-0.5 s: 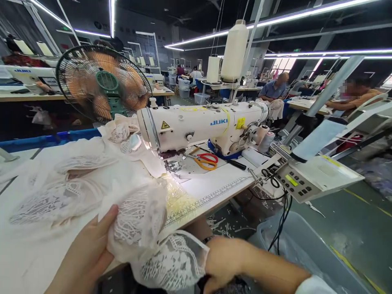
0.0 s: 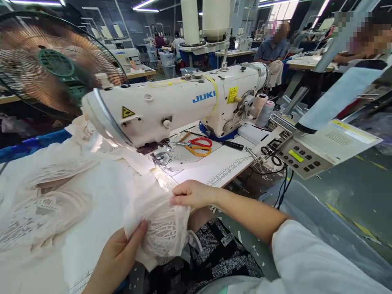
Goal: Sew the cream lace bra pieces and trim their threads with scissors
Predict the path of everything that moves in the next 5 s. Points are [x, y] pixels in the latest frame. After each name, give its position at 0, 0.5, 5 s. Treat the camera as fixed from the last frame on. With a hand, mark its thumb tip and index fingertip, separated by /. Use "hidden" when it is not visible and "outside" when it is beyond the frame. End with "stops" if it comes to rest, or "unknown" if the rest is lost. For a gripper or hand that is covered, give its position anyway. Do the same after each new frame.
cream lace bra: [160, 225] [169, 217] [141, 213]
right hand: [166, 207]/[183, 201] [170, 199]/[182, 200] [132, 259]/[129, 227]

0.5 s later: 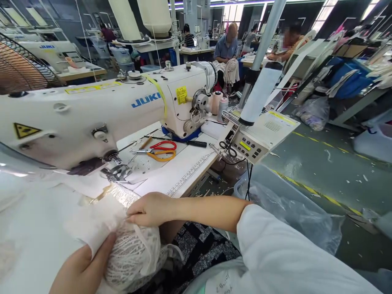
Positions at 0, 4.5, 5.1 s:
cream lace bra: [126, 245] [86, 253] [86, 258]
right hand: [128, 223]/[141, 220] outside/[67, 278] outside/[82, 281]

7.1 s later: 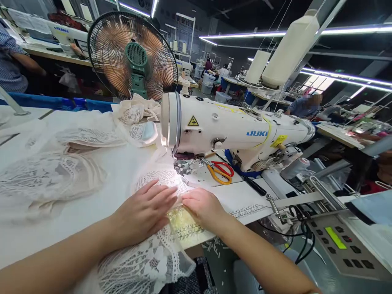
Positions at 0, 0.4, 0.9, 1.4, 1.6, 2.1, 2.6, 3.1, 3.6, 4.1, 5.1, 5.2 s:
cream lace bra: [153, 229] [147, 216] [143, 202] [142, 190] [142, 186] [148, 185] [152, 199] [155, 197] [156, 195] [156, 187] [162, 178] [161, 176]
left hand: [166, 213]/[178, 200] [165, 205]/[178, 202] [162, 190]/[176, 190] [162, 173]/[174, 178] [162, 168]/[171, 173] [169, 186]/[167, 191] [164, 172]/[161, 170] [160, 179]/[165, 181] [162, 175]/[169, 174] [162, 165]/[165, 168] [155, 183]/[155, 162] [156, 179]/[155, 160]
right hand: [184, 206]/[181, 209] [181, 215]/[176, 202] [174, 206]/[173, 194] [175, 204]/[173, 191] [175, 204]/[173, 192] [183, 189]/[177, 187] [166, 206]/[165, 211] [175, 203]/[176, 211] [177, 198]/[181, 208] [177, 190]/[176, 192] [185, 197]/[176, 181] [184, 197]/[176, 177]

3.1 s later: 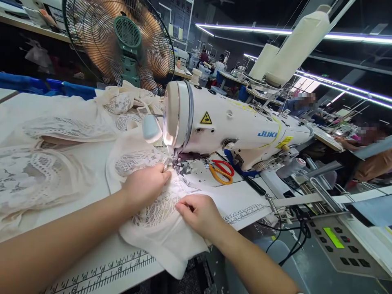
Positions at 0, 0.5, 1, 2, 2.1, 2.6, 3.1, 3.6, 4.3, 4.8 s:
cream lace bra: [153, 200] [154, 198] [154, 188] [159, 178] [159, 176] [161, 173] [169, 176] [159, 165] [155, 155] [151, 152]
left hand: [159, 180]/[163, 181] [161, 175]/[167, 173] [161, 164]/[162, 167] [152, 184]/[151, 160] [153, 179]/[151, 158] [152, 169]/[142, 161] [164, 170]/[167, 170] [172, 212]/[179, 207] [164, 190]/[172, 190] [156, 176]/[169, 180]
right hand: [176, 207]/[178, 216] [178, 201]/[183, 213] [178, 192]/[176, 194] [187, 199]/[175, 182] [186, 199]/[175, 177] [199, 204]/[186, 198] [198, 210]/[187, 208] [198, 218]/[188, 213] [187, 198]/[180, 190] [185, 197]/[176, 176]

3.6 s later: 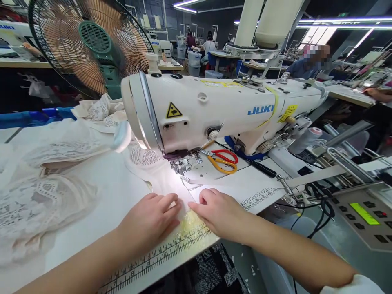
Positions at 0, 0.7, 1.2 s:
cream lace bra: [153, 170] [148, 161] [144, 158]
left hand: [174, 214]/[181, 207] [162, 194]/[173, 191] [153, 181]/[170, 181]
right hand: [202, 214]/[193, 210] [189, 197]/[182, 189] [186, 195]/[176, 176]

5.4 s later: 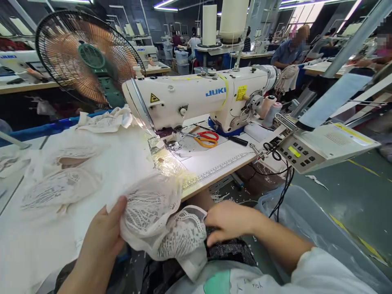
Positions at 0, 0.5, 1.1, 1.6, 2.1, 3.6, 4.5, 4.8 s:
cream lace bra: [160, 225] [172, 209] [187, 216] [192, 210] [186, 206] [180, 194] [159, 174] [158, 175]
left hand: [135, 193]/[130, 188] [169, 198]/[162, 207] [178, 196]/[178, 197] [175, 189]/[182, 188] [166, 163]/[165, 167] [168, 160]/[165, 154] [169, 160]/[168, 167] [168, 157]/[167, 162]

